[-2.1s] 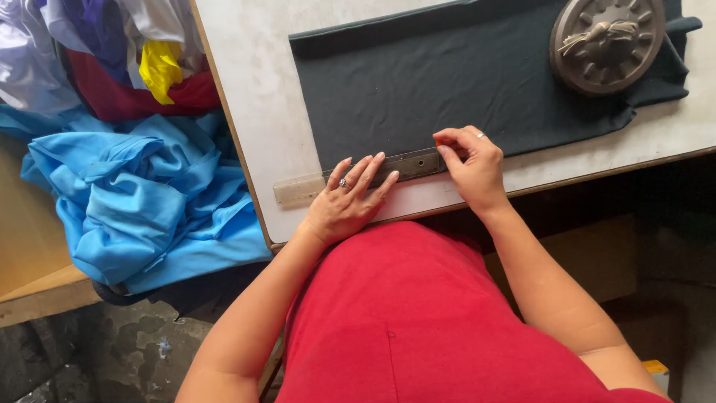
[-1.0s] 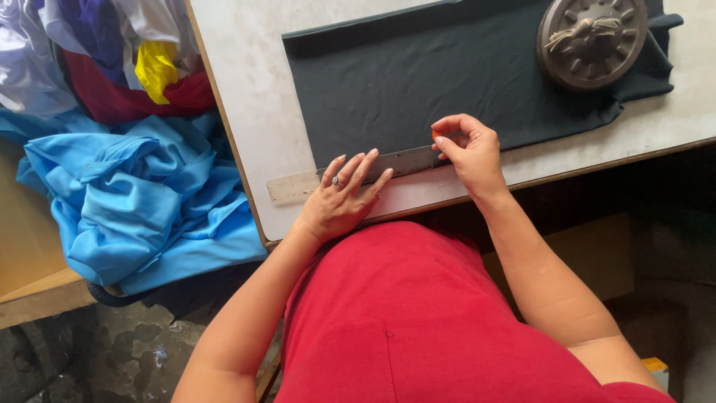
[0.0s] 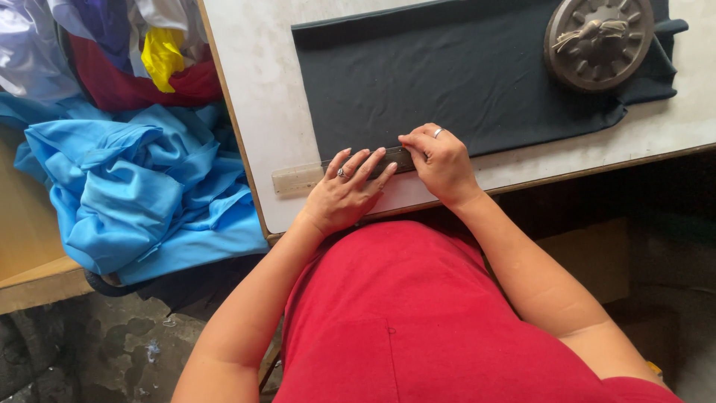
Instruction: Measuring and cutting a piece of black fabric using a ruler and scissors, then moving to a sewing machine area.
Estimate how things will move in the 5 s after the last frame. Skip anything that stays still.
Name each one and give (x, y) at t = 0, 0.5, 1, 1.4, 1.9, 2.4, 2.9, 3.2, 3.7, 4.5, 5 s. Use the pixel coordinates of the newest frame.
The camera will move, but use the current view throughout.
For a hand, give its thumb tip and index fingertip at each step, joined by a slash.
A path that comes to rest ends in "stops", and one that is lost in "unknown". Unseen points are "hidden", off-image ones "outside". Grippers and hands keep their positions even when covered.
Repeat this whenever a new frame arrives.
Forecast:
clear plastic ruler: (359, 169) (359, 168) (356, 170) (359, 165) (362, 160) (304, 23) (340, 46) (353, 39) stops
small orange tailor's chalk: (422, 139) (431, 136) (440, 133) (498, 148) (477, 144) hidden hidden hidden hidden hidden hidden
left hand: (379, 189)/(393, 170) (380, 190)/(393, 170) (379, 189)/(395, 168) (314, 193)/(303, 158) (310, 184)/(304, 162) (368, 106)/(344, 107) (239, 47)/(222, 34) (264, 64)/(247, 47) (269, 56)/(254, 38) (284, 65)/(253, 40) (379, 93)/(363, 47)
right hand: (408, 141)/(402, 144) (403, 140)/(399, 142) (443, 139)/(442, 129) (502, 151)/(504, 140) (490, 146)/(483, 136) (391, 119)/(378, 114) (434, 42)/(422, 26) (429, 22)/(427, 6) (429, 20)/(429, 4) (424, 14)/outside (423, 14)/outside

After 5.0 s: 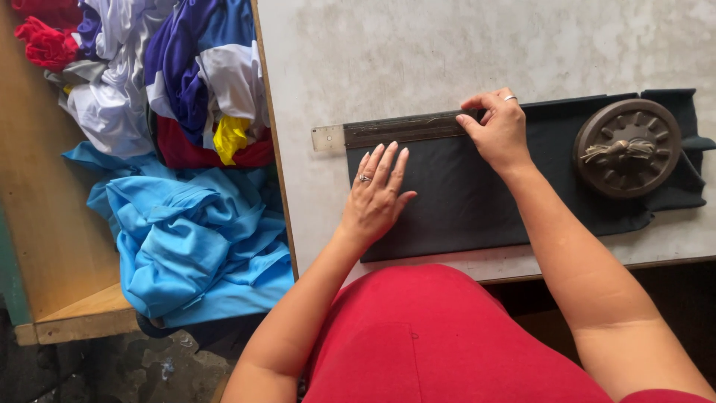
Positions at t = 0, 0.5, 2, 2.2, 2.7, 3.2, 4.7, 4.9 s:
clear plastic ruler: (397, 129) (397, 129) (393, 132) (394, 131) (395, 131) (394, 129) (422, 197) (422, 197)
small orange tailor's chalk: hidden hidden (428, 146) (427, 146) (447, 149) (468, 153) hidden hidden
left hand: (417, 189)/(407, 152) (420, 174)/(413, 140) (417, 173)/(411, 141) (417, 173)/(412, 141) (417, 174)/(411, 141) (402, 157)/(406, 132) (398, 156)/(398, 147) (409, 164)/(411, 138)
right hand: (462, 118)/(466, 105) (479, 117)/(472, 102) (431, 145)/(429, 136) (431, 146)/(428, 138) (428, 146)/(427, 139) (470, 157)/(467, 149) (434, 266)/(433, 257) (432, 264)/(438, 247)

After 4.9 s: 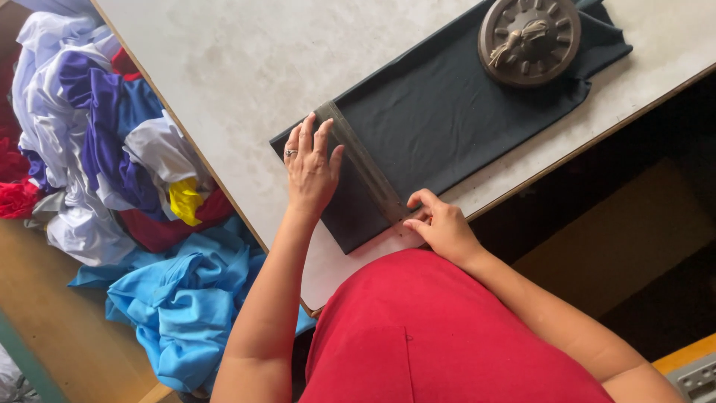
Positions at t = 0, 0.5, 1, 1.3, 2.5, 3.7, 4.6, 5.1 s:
left hand: (341, 147)/(328, 124) (346, 149)/(331, 119) (360, 160)/(335, 124) (368, 185)/(334, 124) (374, 192)/(333, 123) stops
right hand: (408, 226)/(406, 208) (416, 232)/(416, 218) (415, 231)/(421, 225) (412, 234)/(422, 229) (416, 232)/(420, 229) (364, 130)/(360, 120) (353, 126)/(349, 123) (334, 102)/(336, 103)

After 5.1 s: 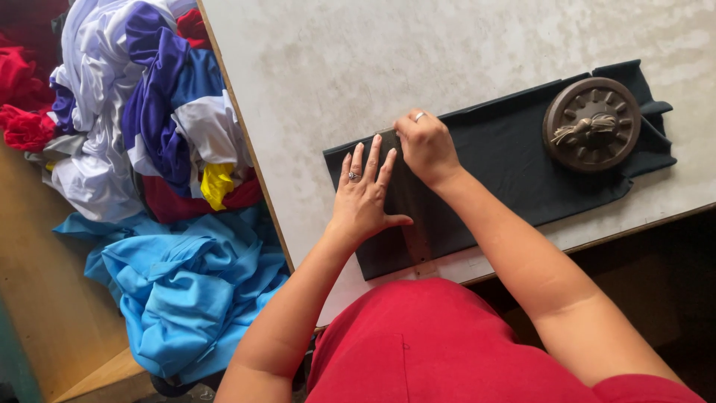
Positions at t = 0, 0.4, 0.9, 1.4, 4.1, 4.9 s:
black-handled tailor's scissors: hidden hidden hidden hidden outside (483, 365)
left hand: (409, 227)/(393, 152) (410, 226)/(393, 152) (413, 227)/(394, 150) (408, 239)/(390, 188) (492, 355)/(522, 341) (417, 275)/(399, 223)
right hand: (397, 129)/(398, 131) (402, 139)/(402, 136) (438, 250)/(436, 248) (429, 272)/(442, 268) outside outside/(477, 399)

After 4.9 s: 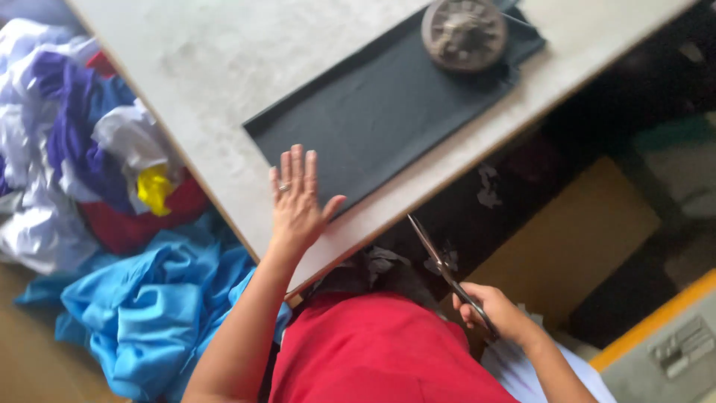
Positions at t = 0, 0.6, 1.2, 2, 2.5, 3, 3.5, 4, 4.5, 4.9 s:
black-handled tailor's scissors: (447, 274) (403, 228) (401, 227) (398, 224) (393, 211) (383, 198) (375, 188) (370, 183) (356, 165) (355, 163)
left hand: (347, 199)/(312, 154) (348, 212)/(312, 162) (349, 208)/(313, 159) (348, 209)/(312, 161) (350, 207)/(313, 159) (349, 208)/(313, 158) (349, 207)/(313, 159) (350, 211)/(313, 159) (334, 165)/(289, 109) (333, 166)/(289, 109)
right hand: (454, 315)/(456, 312) (404, 252)/(417, 271) (403, 249)/(418, 269) (404, 254)/(424, 275) (398, 237)/(417, 259) (383, 217)/(406, 244) (373, 207)/(397, 234) (371, 206)/(395, 228) (353, 183)/(378, 210) (353, 182)/(377, 207)

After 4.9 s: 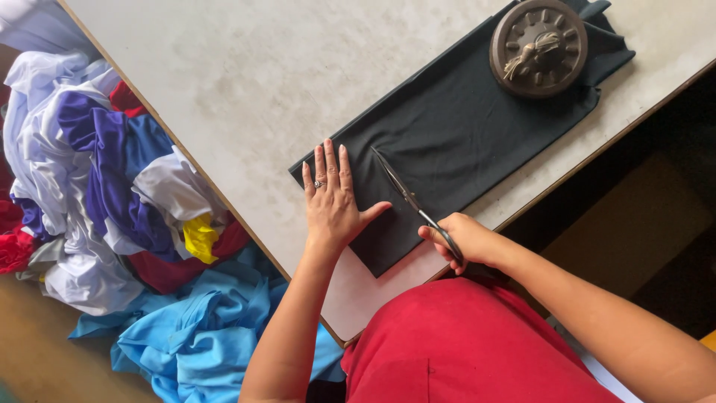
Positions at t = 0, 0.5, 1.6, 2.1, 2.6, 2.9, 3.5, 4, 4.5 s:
black-handled tailor's scissors: (415, 205) (403, 185) (397, 173) (452, 214) (475, 269) (452, 268) (448, 270) (448, 272) (433, 262)
small black fabric piece: (364, 204) (364, 204) (364, 204) (313, 208) (332, 246) stops
left hand: (392, 209)/(341, 147) (393, 210)/(341, 148) (392, 212)/(342, 149) (351, 180)/(291, 154) (376, 252)/(356, 203) (390, 236)/(378, 232) (383, 232)/(379, 234) (382, 233)/(380, 234) (389, 236)/(376, 233)
right hand: (415, 228)/(442, 254) (404, 210)/(433, 234) (399, 194)/(426, 219) (466, 243)/(488, 262) (499, 304)/(518, 312) (472, 296)/(489, 309) (471, 289)/(482, 307) (482, 285)/(485, 312) (465, 267)/(459, 301)

